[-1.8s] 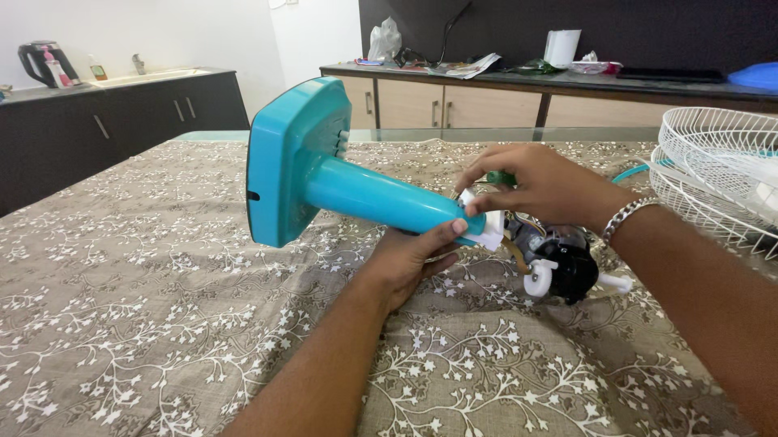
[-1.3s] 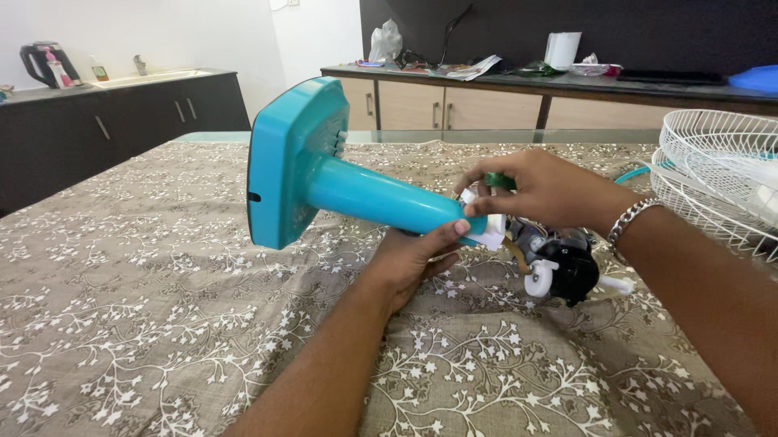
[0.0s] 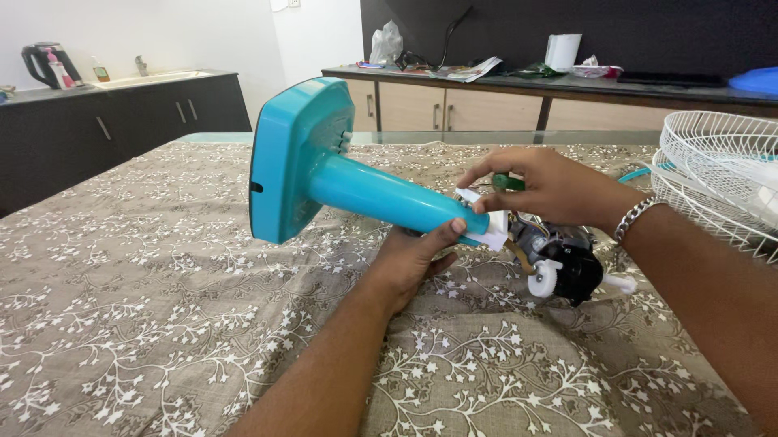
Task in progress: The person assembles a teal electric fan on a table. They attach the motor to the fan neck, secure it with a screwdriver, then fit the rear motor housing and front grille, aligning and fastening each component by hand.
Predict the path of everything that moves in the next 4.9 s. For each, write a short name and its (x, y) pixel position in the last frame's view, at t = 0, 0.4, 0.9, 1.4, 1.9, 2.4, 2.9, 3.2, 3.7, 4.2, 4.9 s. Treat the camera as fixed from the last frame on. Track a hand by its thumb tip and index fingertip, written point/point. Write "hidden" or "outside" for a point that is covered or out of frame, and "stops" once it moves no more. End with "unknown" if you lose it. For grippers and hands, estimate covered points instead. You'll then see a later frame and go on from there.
green screwdriver: (506, 182) (491, 176) (498, 172) (504, 181) (500, 180) (492, 174) (491, 175) (501, 177) (493, 167) stops
left hand: (459, 223)/(444, 210) (458, 223)/(444, 208) (459, 223)/(445, 208) (459, 223)/(440, 209) (453, 220)/(440, 210) (446, 211)/(441, 207) (452, 217)/(435, 208) (460, 221)/(443, 215) (459, 220)/(442, 218) (461, 220)/(442, 216) (463, 229)/(447, 211)
right hand: (478, 209)/(466, 185) (457, 201)/(468, 186) (462, 189)/(489, 203) (475, 202)/(463, 190) (470, 207)/(470, 190) (457, 184)/(492, 209) (461, 194)/(461, 182) (468, 200)/(472, 185) (462, 177)/(490, 202) (468, 181)/(470, 179) (469, 189)/(493, 197)

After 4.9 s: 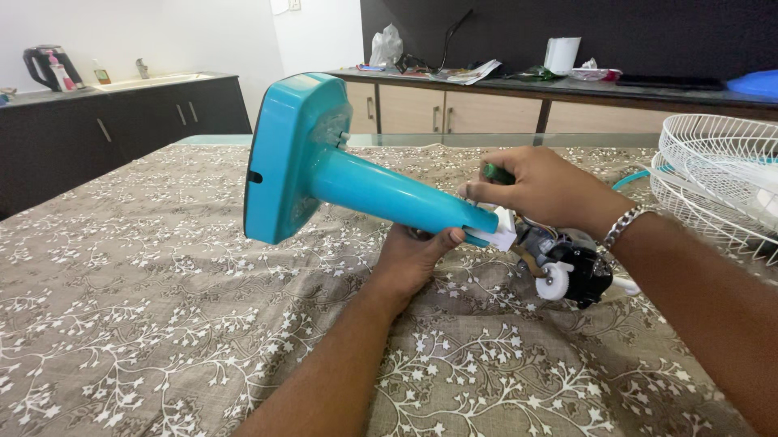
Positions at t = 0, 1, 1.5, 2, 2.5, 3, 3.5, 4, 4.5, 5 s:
teal fan stand with attached motor: (367, 188) (380, 198) (392, 193) (380, 161) (377, 189) (380, 190) (380, 200) (378, 200) (378, 195) (380, 190)
green screwdriver: (498, 174) (626, 210) (625, 167) (624, 130) (560, 161) (548, 175) (565, 158) (513, 159) (509, 166) (504, 173)
left hand: (463, 232)/(447, 215) (490, 249)/(481, 212) (508, 225)/(484, 200) (483, 161)/(456, 151) (456, 185)/(439, 185) (451, 186)/(436, 191) (452, 195)/(440, 197) (448, 191)/(432, 191) (449, 192)/(425, 191) (453, 193)/(443, 182)
right hand: (469, 193)/(493, 201) (603, 312)/(590, 209) (584, 256)/(604, 204) (610, 174)/(616, 162) (548, 183)/(549, 189) (535, 187)/(543, 202) (551, 140)/(547, 155) (523, 138)/(512, 146) (517, 147)/(507, 154) (502, 183)/(488, 141)

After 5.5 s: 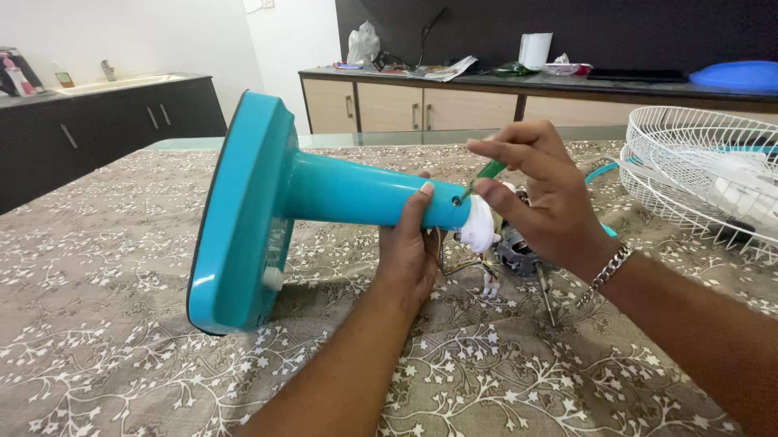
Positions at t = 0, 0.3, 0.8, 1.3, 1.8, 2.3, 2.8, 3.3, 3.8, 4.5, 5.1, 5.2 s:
right hand: (488, 190)/(476, 150) (468, 188)/(462, 145) (486, 172)/(474, 132) (470, 173)/(463, 137) (471, 177)/(464, 136) (475, 177)/(470, 127) (477, 179)/(467, 140) (469, 190)/(463, 150) (483, 179)/(485, 149) (486, 185)/(486, 149) (480, 188)/(464, 145) (484, 187)/(466, 144)

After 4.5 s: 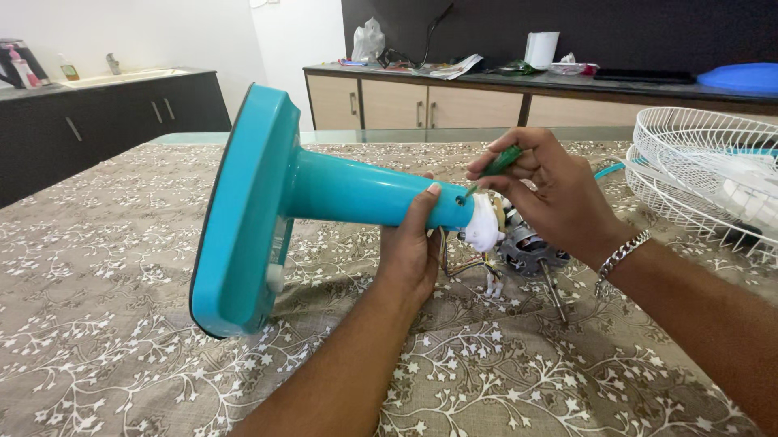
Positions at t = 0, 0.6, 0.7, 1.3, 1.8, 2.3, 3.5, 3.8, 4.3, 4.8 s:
right hand: (494, 183)/(495, 147) (488, 186)/(473, 143) (492, 185)/(475, 142) (480, 187)/(497, 153) (496, 182)/(477, 141) (479, 176)/(492, 148) (474, 186)/(472, 132) (491, 180)/(469, 135) (484, 179)/(481, 152) (489, 179)/(482, 137)

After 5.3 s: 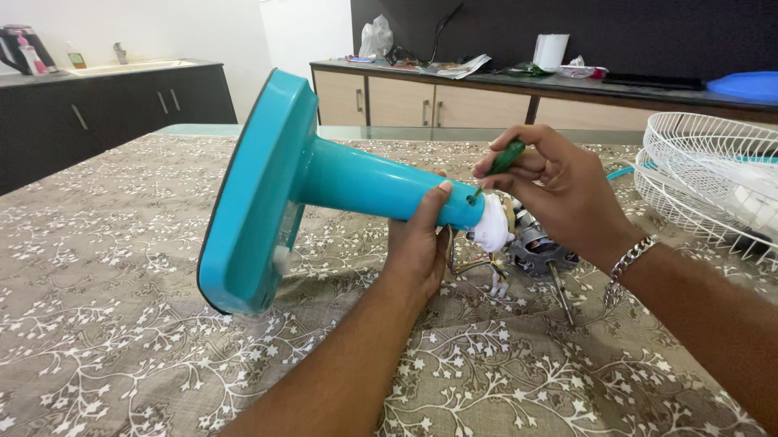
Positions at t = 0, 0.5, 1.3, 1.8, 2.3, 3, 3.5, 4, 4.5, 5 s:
teal fan stand with attached motor: (368, 183) (365, 187) (382, 185) (396, 187) (397, 186) (393, 193) (395, 187) (395, 187) (395, 187) (388, 178)
green screwdriver: (498, 165) (500, 169) (701, 172) (732, 243) hidden hidden hidden hidden outside outside
left hand: (444, 190)/(435, 179) (440, 189)/(432, 180) (439, 183)/(427, 186) (430, 184)/(431, 193) (441, 185)/(439, 205) (458, 247)/(437, 233) (449, 228)/(441, 222) (463, 244)/(430, 268) (515, 258)/(493, 186) (490, 255)/(474, 216)
right hand: (502, 181)/(495, 147) (497, 177)/(502, 150) (656, 168)/(658, 148) (695, 256)/(690, 245) (680, 266)/(681, 264) (641, 253)/(648, 262) (630, 265)/(635, 268) (621, 260)/(625, 260) (590, 218)/(580, 245) (562, 205)/(553, 238)

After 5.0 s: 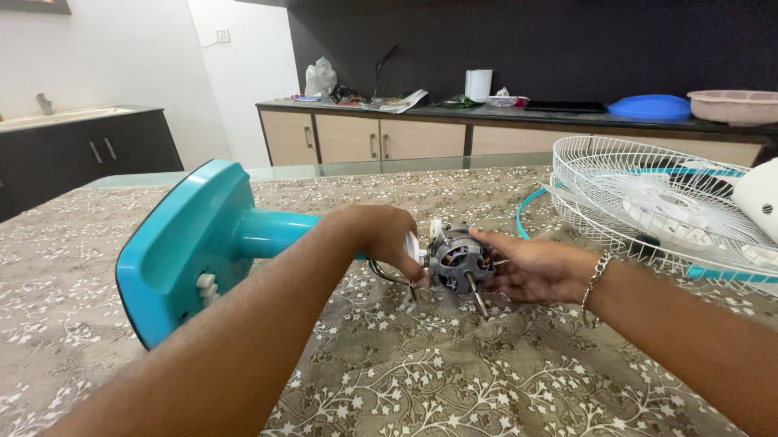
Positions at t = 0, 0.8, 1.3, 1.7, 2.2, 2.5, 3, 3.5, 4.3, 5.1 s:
teal fan stand with attached motor: (292, 232) (267, 184) (309, 214) (299, 210) (303, 226) (297, 230) (268, 260) (278, 246) (272, 229) (284, 212)
left hand: (415, 286)/(403, 249) (390, 237)/(386, 166) (326, 260)/(346, 176) (292, 217)/(321, 192) (295, 239)/(320, 205) (296, 235)/(311, 202) (277, 273)/(174, 210) (289, 272)/(271, 220) (298, 251)/(267, 237) (359, 220)/(351, 214)
right hand: (475, 234)/(474, 263) (457, 218)/(454, 189) (468, 274)/(469, 206) (451, 277)/(465, 209) (454, 283)/(466, 214) (451, 283)/(466, 219) (458, 294)/(451, 232) (451, 297)/(455, 223) (448, 290)/(457, 223) (451, 283)/(480, 200)

